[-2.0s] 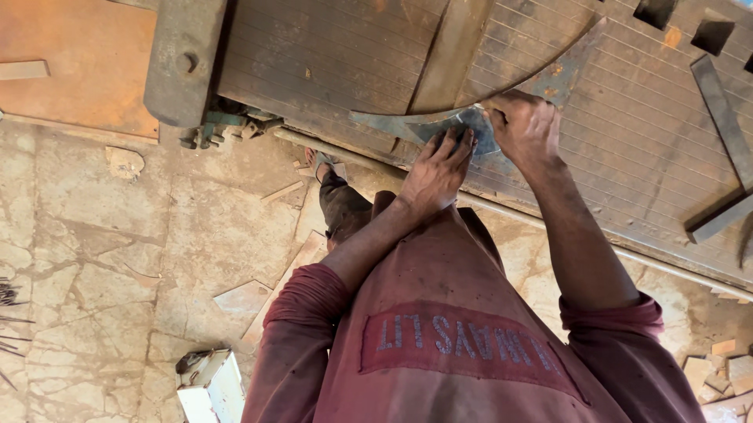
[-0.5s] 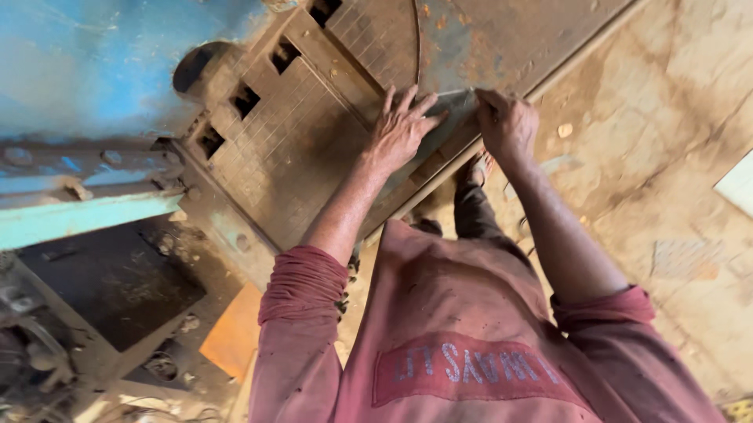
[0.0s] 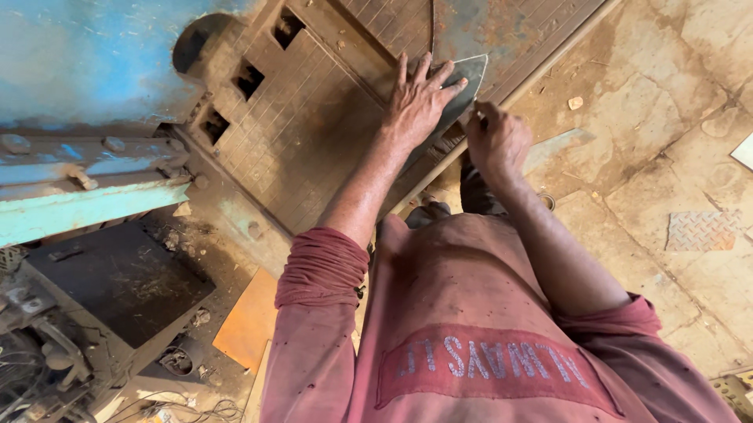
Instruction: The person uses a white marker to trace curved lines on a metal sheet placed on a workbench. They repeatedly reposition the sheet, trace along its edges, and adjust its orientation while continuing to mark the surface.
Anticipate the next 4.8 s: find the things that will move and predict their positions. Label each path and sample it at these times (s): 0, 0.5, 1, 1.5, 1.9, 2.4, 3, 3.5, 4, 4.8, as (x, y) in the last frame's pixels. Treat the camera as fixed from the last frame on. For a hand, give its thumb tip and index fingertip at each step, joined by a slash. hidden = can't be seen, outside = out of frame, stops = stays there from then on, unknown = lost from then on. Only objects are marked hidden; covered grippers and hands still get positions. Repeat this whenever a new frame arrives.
white chalk marker: (478, 110) (437, 144) (423, 143) (461, 115) (514, 59) (456, 68) (441, 71) (448, 44) outside outside
small curved metal template: (459, 88) (467, 79) (465, 77) (472, 76) (470, 78) (470, 78) (473, 45) (472, 38) (472, 26) (455, 31)
left hand: (438, 90)/(462, 81) (444, 84)/(469, 72) (441, 93)/(468, 69) (453, 87)/(474, 71) (466, 105)/(474, 75) (516, 74)/(486, 63) (525, 41)/(500, 35) (525, 34)/(504, 31) (532, 30)/(515, 32) (515, 19)/(467, 21)
right hand: (475, 111)/(474, 105) (445, 149)/(445, 140) (433, 136)/(430, 134) (483, 106)/(469, 110) (529, 60)/(529, 49) (458, 68)/(449, 68) (439, 73)/(433, 71) (448, 48)/(440, 47) outside (506, 0)/outside

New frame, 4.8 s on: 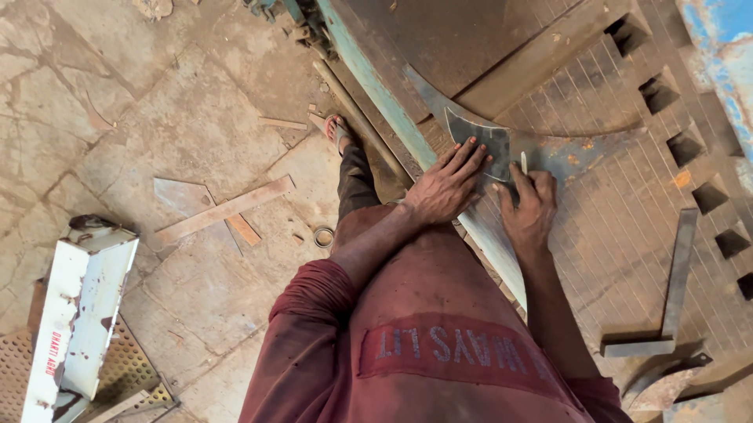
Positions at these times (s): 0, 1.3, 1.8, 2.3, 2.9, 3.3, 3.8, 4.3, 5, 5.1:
white chalk marker: (524, 165) (459, 109) (546, 112) (556, 153) (556, 182) (585, 206) (530, 216) hidden hidden hidden
small curved metal template: (484, 143) (471, 134) (479, 140) (499, 110) (495, 108) (495, 127) (458, 202) (508, 153) (518, 146) (520, 146)
left hand: (481, 194)/(489, 155) (486, 192)/(490, 159) (480, 195)/(488, 157) (496, 142)/(502, 131) (503, 112)/(533, 75) (490, 152)/(513, 137) (435, 198)/(438, 193) (486, 172)/(476, 154) (488, 190)/(500, 157) (487, 188)/(499, 155)
right hand: (496, 187)/(513, 165) (465, 109)/(464, 100) (563, 109)/(549, 107) (557, 167)/(557, 151) (556, 192)/(561, 178) (575, 215)/(582, 205) (522, 220)/(518, 201) (525, 185)/(544, 158) (529, 178)/(553, 160) (528, 178)/(552, 159)

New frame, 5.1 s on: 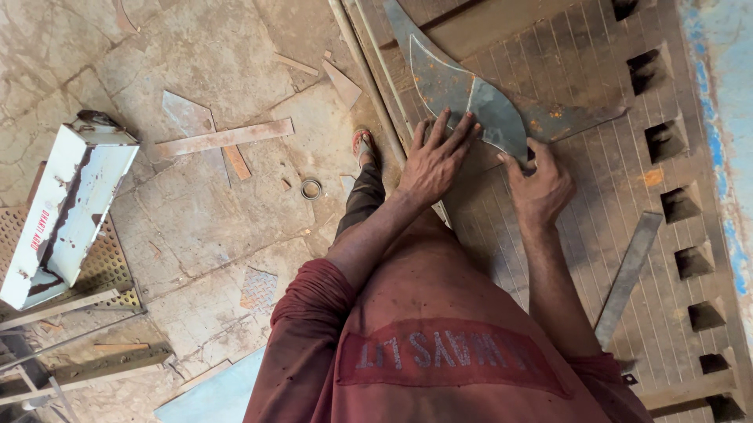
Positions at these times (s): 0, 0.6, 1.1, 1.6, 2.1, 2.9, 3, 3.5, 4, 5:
white chalk marker: hidden (561, 180) (558, 169) (555, 158) (610, 171) (605, 220) (595, 196) hidden hidden hidden
small curved metal template: (498, 119) (484, 121) (484, 118) (485, 127) (518, 123) (554, 142) (533, 127) (445, 139) (447, 136) (461, 135)
large rusty curved metal sheet: (466, 106) (466, 106) (466, 106) (466, 106) (448, 101) (454, 87) (446, 88) (424, 108) stops
left hand: (457, 157)/(476, 125) (431, 154)/(452, 118) (410, 173)/(418, 143) (409, 174)/(415, 142) (482, 162)/(491, 132) (494, 168)/(513, 156) (479, 180)/(498, 166) (433, 164)/(427, 142) (428, 159)/(423, 140) (424, 173)/(421, 165)
right hand: (501, 157)/(530, 143) (531, 166)/(543, 151) (503, 170)/(516, 148) (544, 145)/(539, 138) (587, 148)/(586, 140) (617, 188)/(615, 181) (594, 168)/(594, 159) (452, 191)/(451, 186) (449, 194)/(449, 186) (495, 125)/(503, 105)

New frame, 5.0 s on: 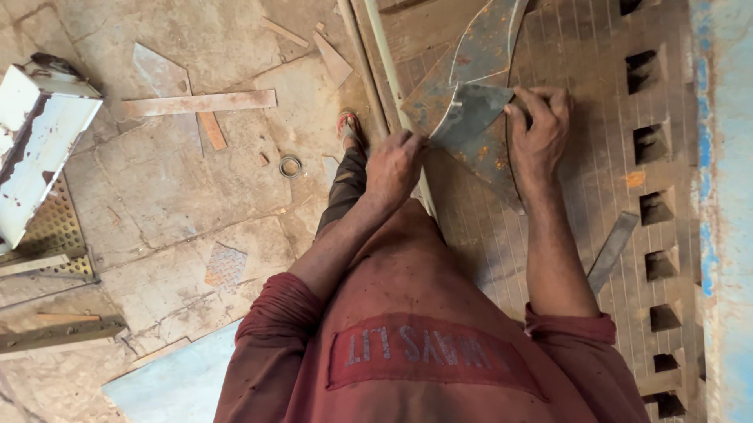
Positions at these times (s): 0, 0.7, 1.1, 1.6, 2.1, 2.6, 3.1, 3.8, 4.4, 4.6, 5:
small curved metal template: (471, 114) (470, 103) (465, 102) (465, 102) (469, 99) (470, 103) (466, 100) (469, 101) (488, 105) stops
left hand: (424, 150)/(422, 142) (436, 172)/(447, 154) (431, 174)/(443, 157) (431, 169)/(440, 158) (458, 167)/(454, 131) (464, 174)/(458, 118) (462, 172)/(446, 93) (476, 169)/(461, 100) (425, 147)/(406, 102) (377, 147)/(369, 120) (386, 160)/(388, 137)
right hand: (504, 108)/(517, 87) (495, 88)/(500, 61) (488, 89)/(492, 59) (489, 86)/(489, 58) (499, 81)/(492, 57) (491, 92)/(489, 67) (494, 89)/(490, 67) (496, 86)/(484, 69) (517, 116)/(531, 107) (471, 177)/(515, 130) (471, 172)/(492, 152)

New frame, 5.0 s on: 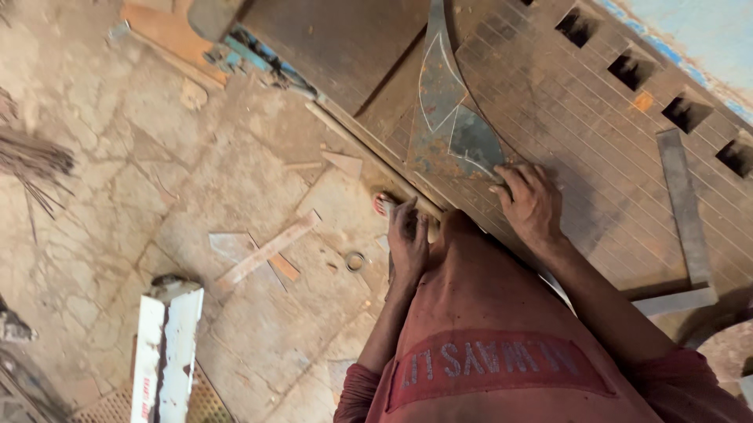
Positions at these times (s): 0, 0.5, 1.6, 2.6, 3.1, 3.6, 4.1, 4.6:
small curved metal template: (475, 140) (443, 156) (439, 152) (447, 137) (445, 141) (441, 156) stops
left hand: (425, 217)/(416, 200) (390, 215)/(393, 197) (387, 184)/(390, 171) (401, 166)/(396, 163) (393, 166)/(390, 164) (389, 181)/(389, 181) (387, 178)/(390, 179) (388, 170)/(390, 175)
right hand: (494, 189)/(500, 166) (440, 207)/(447, 190) (456, 198)/(455, 180) (467, 176)/(464, 148) (463, 184)/(460, 158) (458, 165)/(457, 145) (488, 148)/(471, 132) (492, 151)/(473, 133)

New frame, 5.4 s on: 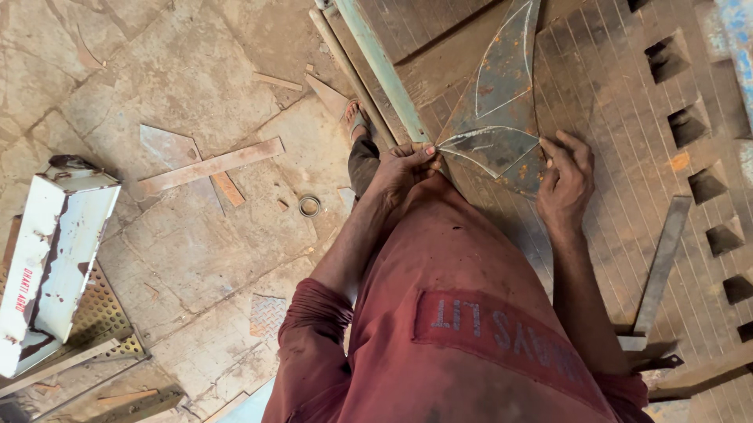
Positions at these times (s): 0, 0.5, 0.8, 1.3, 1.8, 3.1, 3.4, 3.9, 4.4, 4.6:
white chalk marker: hidden hidden (586, 200) (547, 230) (560, 199) (501, 217) (494, 203) (419, 199) (571, 254) (618, 216)
small curved metal template: (495, 149) (495, 136) (512, 140) (527, 190) (521, 178) (514, 180) (514, 178) (517, 188) (537, 185) (566, 189)
large rusty curved metal sheet: (502, 110) (502, 110) (525, 102) (543, 153) (532, 140) (528, 140) (527, 138) (530, 144) (545, 150) (571, 153)
left hand: (430, 147)/(434, 149) (415, 131)/(416, 130) (465, 139)/(478, 128) (490, 180)/(521, 180) (499, 168)/(516, 169) (500, 167)/(520, 171) (499, 167)/(520, 170) (496, 175)/(518, 173) (503, 212)/(516, 200) (538, 225)/(546, 207)
right hand: (554, 162)/(544, 139) (568, 151)/(576, 119) (584, 196)/(607, 174) (544, 234)/(562, 226) (564, 190)/(570, 185) (502, 219)/(510, 214) (490, 204)/(498, 201) (428, 210)/(431, 204) (571, 266)/(575, 251) (615, 234)/(623, 216)

